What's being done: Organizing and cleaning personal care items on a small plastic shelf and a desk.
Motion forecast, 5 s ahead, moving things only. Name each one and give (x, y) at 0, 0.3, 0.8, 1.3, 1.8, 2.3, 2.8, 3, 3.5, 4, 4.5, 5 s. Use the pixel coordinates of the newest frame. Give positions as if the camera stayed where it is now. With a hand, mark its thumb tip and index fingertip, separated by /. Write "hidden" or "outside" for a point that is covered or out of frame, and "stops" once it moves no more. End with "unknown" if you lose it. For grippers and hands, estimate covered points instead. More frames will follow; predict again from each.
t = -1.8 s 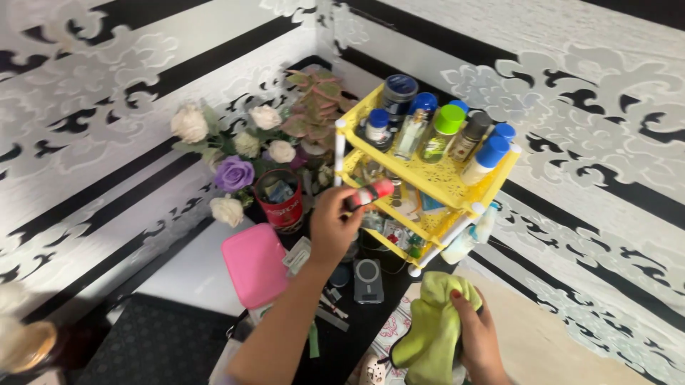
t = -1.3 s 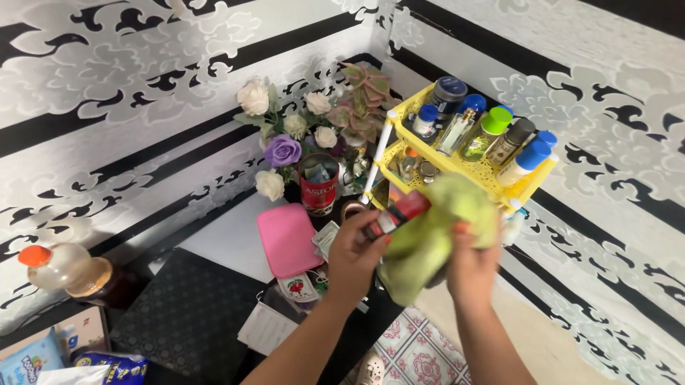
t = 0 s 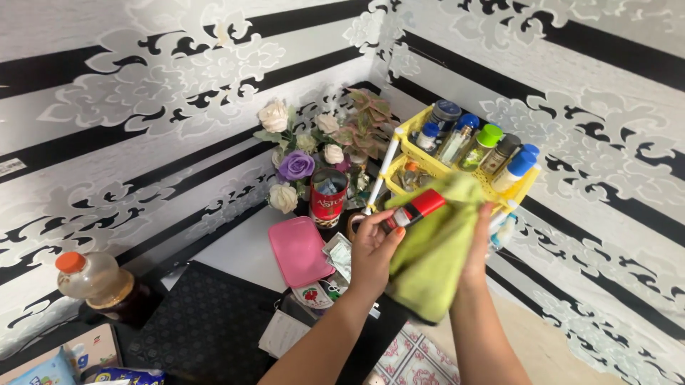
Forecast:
green and grey cleaning cloth: (437, 246) (417, 243) (391, 259) (400, 308) (393, 246) (395, 301) (417, 280) (411, 301) (438, 336) (450, 320) (444, 308) (435, 308)
small red-capped bottle: (413, 210) (416, 200) (388, 204) (360, 221) (381, 189) (380, 214) (408, 211) (410, 205) (442, 152) (451, 145) stops
left hand: (400, 232)/(396, 214) (408, 229)/(411, 217) (382, 221)/(396, 217) (350, 206)/(368, 203) (374, 190)/(394, 187) (365, 201)/(388, 205) (397, 202)/(418, 201) (396, 194)/(418, 194) (450, 148)/(448, 143) (455, 156)/(454, 134) (448, 162)/(445, 141) (448, 164)/(442, 142)
right hand: (492, 206)/(448, 192) (433, 202)/(437, 185) (397, 241)/(421, 211) (412, 278)/(414, 249) (393, 229)/(405, 195) (400, 281)/(398, 251) (429, 243)/(436, 218) (425, 257)/(435, 232) (447, 311)/(448, 287) (455, 303)/(457, 280) (447, 294)/(450, 271) (439, 286)/(440, 265)

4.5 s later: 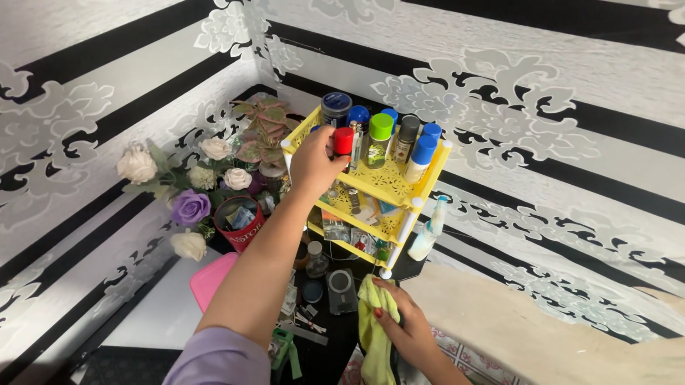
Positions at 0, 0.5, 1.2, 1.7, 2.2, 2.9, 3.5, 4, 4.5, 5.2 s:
green and grey cleaning cloth: (376, 329) (368, 329) (312, 320) (312, 321) (315, 318) (329, 265) (329, 334) (367, 328) (367, 321) (366, 302)
small orange bottle: hidden hidden hidden hidden hidden (319, 246) (304, 272) (349, 264) (385, 156) (398, 150)
left hand: (347, 160)/(337, 137) (350, 161)/(335, 139) (307, 196)/(307, 189) (334, 164)/(331, 164) (330, 173)/(326, 163) (314, 255)/(315, 230) (286, 282)/(291, 253) (347, 284)/(339, 270) (388, 166)/(377, 156) (398, 157)/(388, 147)
right hand: (377, 311)/(376, 283) (369, 303)/(367, 277) (318, 291)/(329, 268) (313, 301)/(319, 273) (314, 300)/(322, 273) (332, 252)/(344, 217) (334, 267)/(332, 249) (384, 254)/(366, 250) (371, 275)/(368, 263) (363, 267)/(358, 256)

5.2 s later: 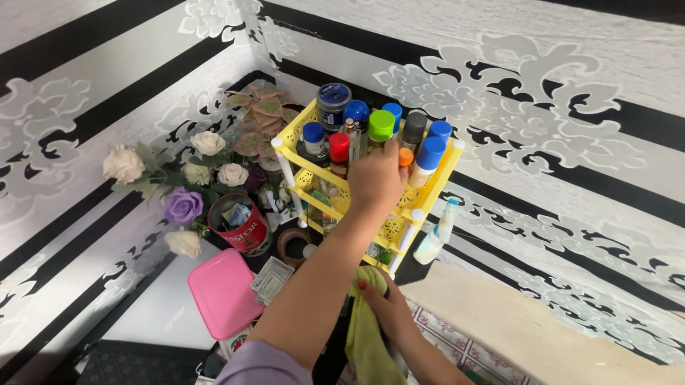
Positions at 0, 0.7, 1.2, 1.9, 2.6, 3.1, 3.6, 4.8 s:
green and grey cleaning cloth: (367, 326) (366, 326) (322, 303) (264, 332) (252, 340) (234, 364) (236, 379) (338, 346)
large dark-faced metal wristwatch: (341, 192) (341, 192) (341, 192) (341, 192) (342, 176) (302, 254) hidden (234, 301)
left hand: (405, 166)/(393, 155) (385, 170)/(378, 166) (344, 309)/(310, 259) (271, 314)/(254, 285) (252, 321)/(232, 293) (204, 351)/(228, 311) (185, 355)/(222, 333) (207, 274)/(250, 247)
right hand: (364, 287)/(360, 273) (360, 278)/(359, 265) (342, 269)/(335, 259) (350, 194)/(353, 188) (357, 170)/(361, 178) (331, 251)/(321, 251) (259, 333)/(255, 342) (333, 310)/(333, 281)

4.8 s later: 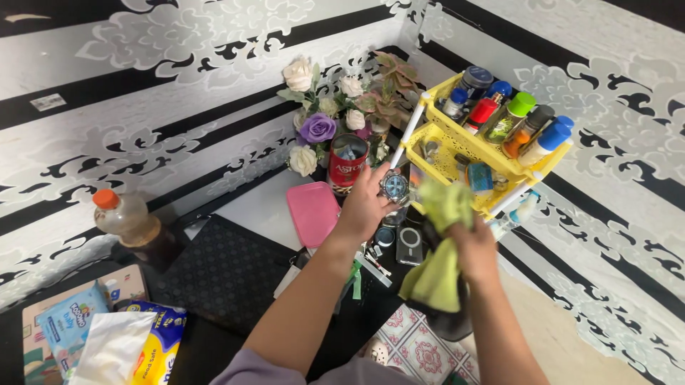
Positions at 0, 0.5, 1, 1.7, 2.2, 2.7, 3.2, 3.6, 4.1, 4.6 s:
green and grey cleaning cloth: (442, 257) (398, 206) (442, 237) (403, 273) (390, 236) (404, 237) (364, 276) (361, 279) (363, 309) (363, 309)
large dark-faced metal wristwatch: (394, 186) (391, 191) (388, 196) (363, 208) (363, 222) (362, 235) (345, 212) (365, 200) (433, 181) (528, 155)
left hand: (364, 168)/(391, 165) (360, 164)/(407, 163) (369, 176)/(392, 174) (351, 195)/(356, 185) (378, 209)/(398, 208) (359, 218)/(371, 230) (334, 199)/(345, 202) (350, 180)/(360, 183) (434, 169)/(434, 166) (532, 136)/(525, 141)
right hand: (451, 226)/(453, 208) (403, 227)/(407, 201) (468, 221)/(464, 200) (408, 263)/(400, 248) (384, 218)/(392, 202) (415, 213)/(420, 205) (376, 254)/(374, 241) (366, 246)/(366, 239) (471, 197)/(467, 184) (537, 150)/(538, 147)

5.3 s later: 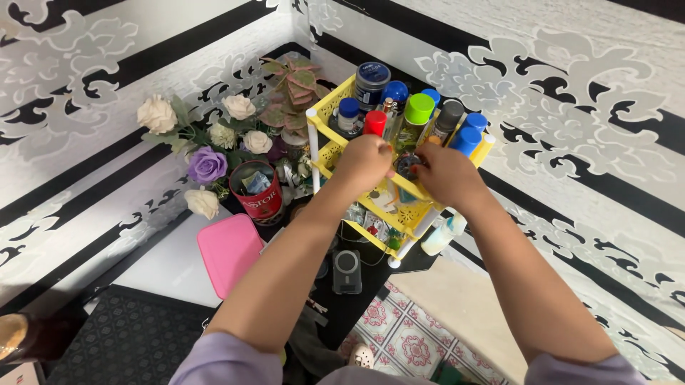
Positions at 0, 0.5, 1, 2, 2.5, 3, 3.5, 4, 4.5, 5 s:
large dark-faced metal wristwatch: (408, 165) (403, 164) (396, 165) (384, 172) stops
small silver wristwatch: hidden hidden hidden hidden (349, 162) (161, 294) outside outside outside outside
left hand: (390, 149)/(390, 160) (376, 159)/(382, 155) (377, 160)/(382, 154) (299, 210)/(306, 207) (276, 225)/(282, 221) (167, 297)/(160, 276) outside outside outside outside
right hand: (415, 168)/(418, 155) (416, 160)/(409, 151) (407, 162)/(403, 154) (344, 166)/(344, 145) (340, 168)/(352, 154) (152, 320)/(146, 292) outside outside outside outside

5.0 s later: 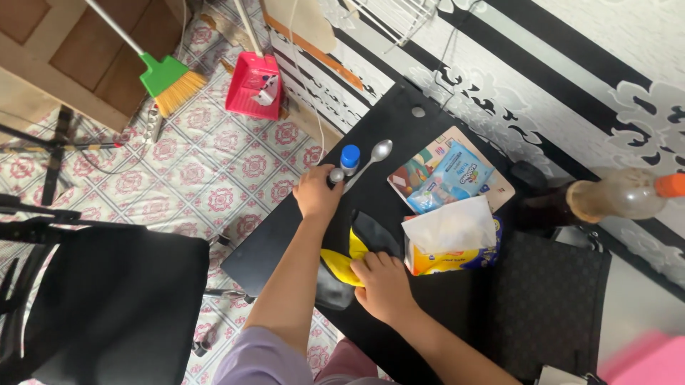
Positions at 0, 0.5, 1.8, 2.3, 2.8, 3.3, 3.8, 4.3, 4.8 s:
green and grey cleaning cloth: outside outside outside outside outside (646, 354) (613, 298) (583, 296) (572, 293)
small silver wristwatch: (336, 175) (379, 160) stops
yellow and grey cloth: (351, 262) (348, 245) (388, 233) stops
left hand: (341, 183)/(333, 169) (331, 181)/(306, 160) (549, 372)/(572, 360) outside outside/(678, 371) (659, 356)/(647, 325) (630, 296)/(601, 261) (597, 313)/(570, 258) (572, 305)/(535, 251)
right hand: (360, 286)/(354, 266) (392, 299)/(391, 263) outside outside outside outside outside outside outside

